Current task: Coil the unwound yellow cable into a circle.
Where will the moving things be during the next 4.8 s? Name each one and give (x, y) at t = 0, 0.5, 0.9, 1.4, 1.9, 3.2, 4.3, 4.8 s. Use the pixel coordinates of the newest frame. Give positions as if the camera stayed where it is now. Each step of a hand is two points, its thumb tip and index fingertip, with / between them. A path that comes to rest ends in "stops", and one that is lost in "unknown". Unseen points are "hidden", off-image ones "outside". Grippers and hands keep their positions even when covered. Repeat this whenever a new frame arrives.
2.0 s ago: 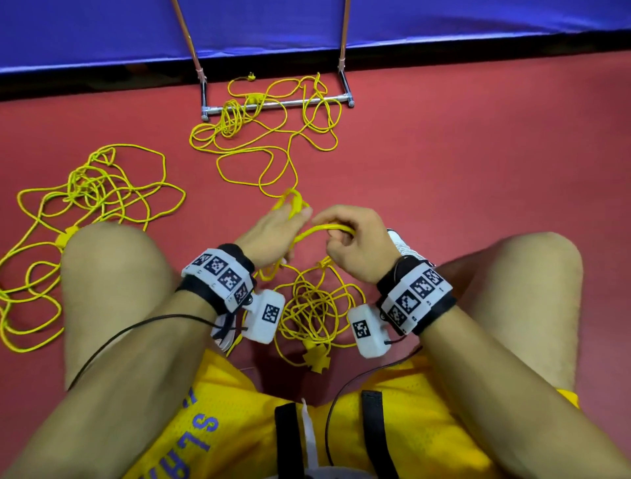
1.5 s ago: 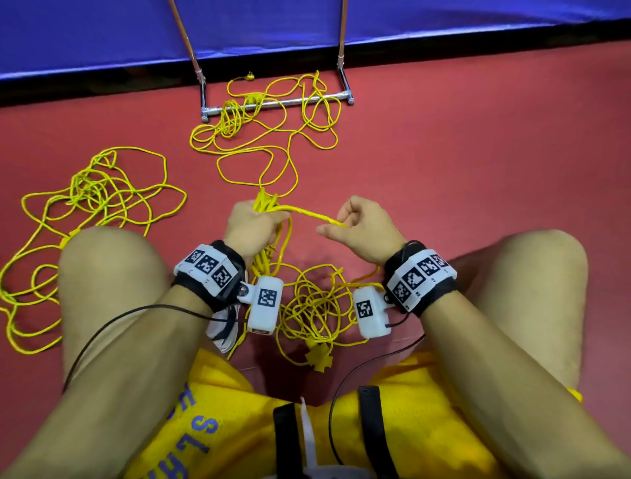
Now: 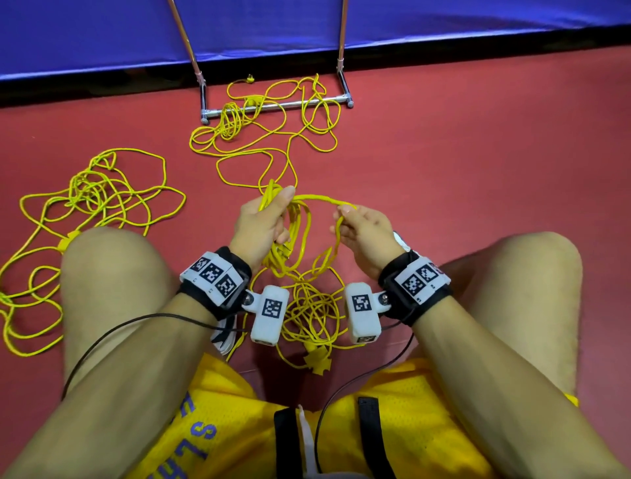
yellow extension cable: (286, 242) (312, 244) (261, 200) (222, 173) (297, 259) (277, 232) (270, 202) (231, 167)
left hand: (291, 188)/(282, 213) (297, 196)/(293, 220) (221, 157)/(231, 175) (251, 168)/(225, 163) (323, 215)/(313, 261) (279, 199)/(262, 211) (263, 165)/(268, 147) (273, 174)/(256, 185)
right hand: (341, 209)/(337, 216) (353, 188)/(351, 212) (325, 273)/(334, 287) (311, 279)/(300, 272) (334, 229)/(324, 219) (336, 216)/(331, 222) (295, 271)/(287, 259) (299, 263)/(300, 276)

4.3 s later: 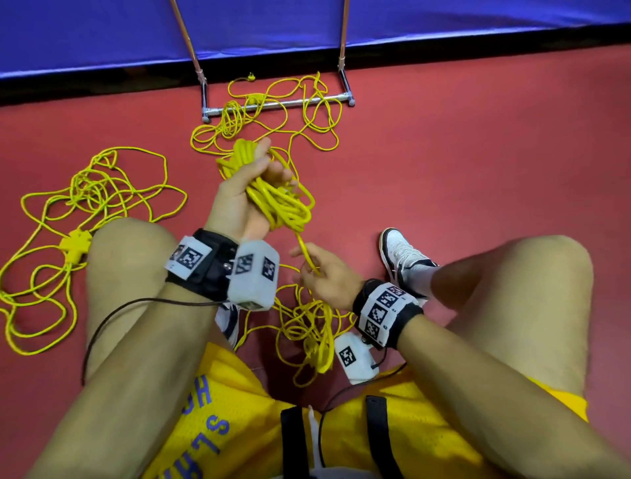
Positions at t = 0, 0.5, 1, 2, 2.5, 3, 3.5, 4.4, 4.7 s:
yellow extension cable: (274, 201) (235, 166) (282, 197) (281, 245) (283, 248) (266, 192) (313, 243) (229, 170) (297, 253)
left hand: (268, 164)/(272, 146) (277, 173)/(260, 184) (324, 230)/(286, 219) (309, 216)/(304, 236) (313, 202)/(303, 231) (297, 194)/(275, 223) (318, 204)/(306, 225) (270, 185)/(255, 201) (327, 211)/(306, 252)
right hand: (299, 270)/(291, 258) (303, 262)/(304, 275) (304, 245)/(335, 249) (338, 242)/(321, 224) (323, 219)/(322, 220) (348, 203)/(342, 205) (347, 196)/(358, 227) (312, 272)/(309, 273) (323, 243)/(312, 232)

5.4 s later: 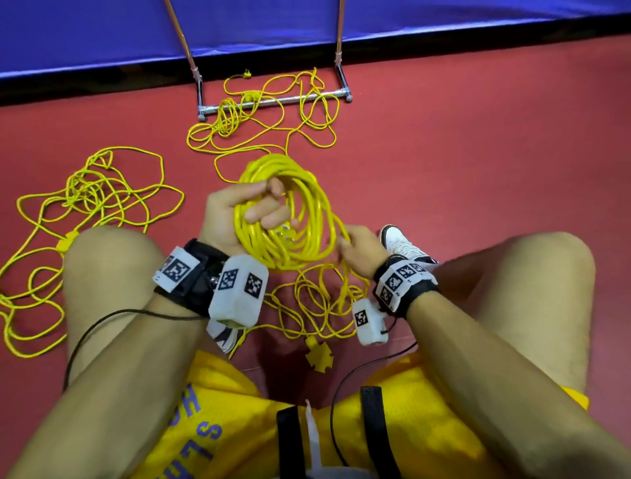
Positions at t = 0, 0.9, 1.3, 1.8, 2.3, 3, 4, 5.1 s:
yellow extension cable: (288, 222) (285, 207) (299, 250) (275, 222) (269, 218) (282, 216) (283, 234) (306, 259)
left hand: (275, 187)/(285, 193) (316, 233)/(279, 234) (317, 293)/(292, 271) (287, 216)/(275, 222) (280, 223)/(268, 225) (301, 232)/(295, 236) (290, 211)/(272, 221) (312, 225)/(296, 235)
right hand: (331, 239)/(335, 251) (300, 280)/(311, 274) (309, 278)/(324, 267) (349, 225)/(337, 219) (324, 227)/(330, 247) (290, 238)/(291, 236) (313, 256)/(296, 226) (369, 220)/(368, 204)

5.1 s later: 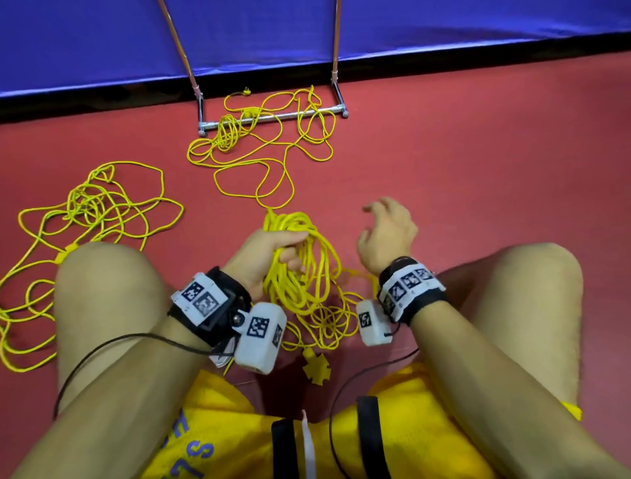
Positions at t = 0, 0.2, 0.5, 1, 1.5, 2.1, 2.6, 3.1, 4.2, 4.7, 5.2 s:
yellow extension cable: (301, 269) (289, 260) (262, 244) (307, 253) (254, 207) (218, 174) (274, 223) (313, 282) (291, 249) (249, 243) (258, 235)
left hand: (306, 236)/(291, 246) (296, 220)/(283, 233) (279, 215)/(268, 225) (302, 223)/(296, 232) (232, 168)/(241, 167) (267, 188)/(249, 208) (300, 237)/(272, 246) (314, 254)/(310, 267) (328, 264)/(296, 266) (264, 230)/(260, 230) (267, 220)/(263, 219)
right hand: (363, 230)/(362, 215) (308, 229)/(299, 244) (322, 232)/(339, 242) (325, 256)/(333, 260) (299, 281)/(302, 281) (284, 295)/(309, 294) (330, 225)/(363, 244) (330, 216)/(358, 243) (318, 261)/(312, 246) (355, 236)/(336, 220) (344, 276)/(333, 264)

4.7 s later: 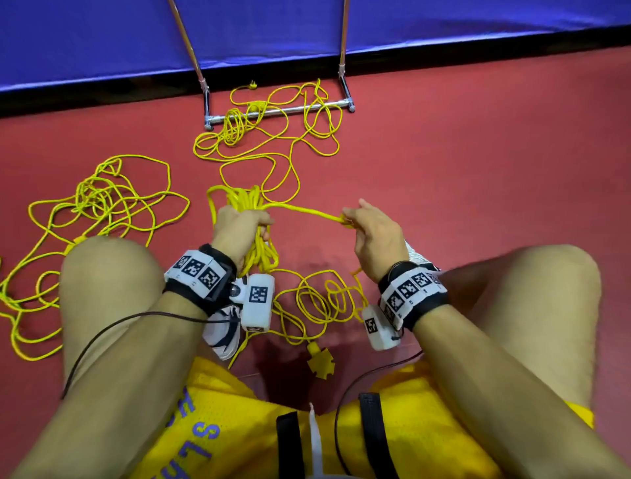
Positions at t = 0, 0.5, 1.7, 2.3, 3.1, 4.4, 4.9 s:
yellow extension cable: (256, 237) (264, 229) (310, 267) (272, 212) (230, 187) (320, 281) (254, 197)
left hand: (271, 224)/(267, 224) (275, 214)/(271, 213) (314, 291)/(315, 287) (246, 188)/(262, 186) (193, 156)/(211, 148) (329, 266)/(338, 272) (229, 171)/(241, 162)
right hand: (363, 232)/(343, 215) (350, 271)/(339, 260) (390, 180)/(380, 187) (340, 233)/(342, 253) (327, 269)/(333, 276) (359, 228)/(357, 223) (342, 278)/(328, 260)

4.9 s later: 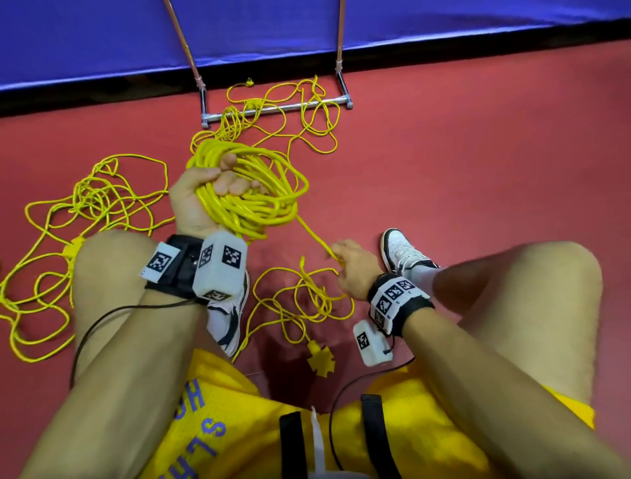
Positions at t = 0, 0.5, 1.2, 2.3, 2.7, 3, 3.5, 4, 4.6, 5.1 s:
yellow extension cable: (251, 196) (197, 168) (299, 286) (238, 201) (228, 203) (224, 206) (242, 199) (270, 188) (248, 178) (248, 178)
left hand: (225, 169)/(238, 161) (236, 177)/(219, 195) (312, 284)/(310, 289) (204, 179)/(236, 170) (203, 181)/(215, 172) (214, 183)/(213, 175) (250, 178)/(245, 159) (303, 213)/(301, 214) (289, 189)/(289, 189) (282, 187)/(277, 204)
right hand: (341, 276)/(327, 258) (346, 274)/(322, 278) (376, 236)/(377, 218) (344, 253)/(361, 237) (349, 240)/(356, 253) (343, 238)/(357, 241) (357, 247)/(354, 246) (311, 272)/(315, 285) (321, 238)/(327, 240) (304, 253)/(307, 271)

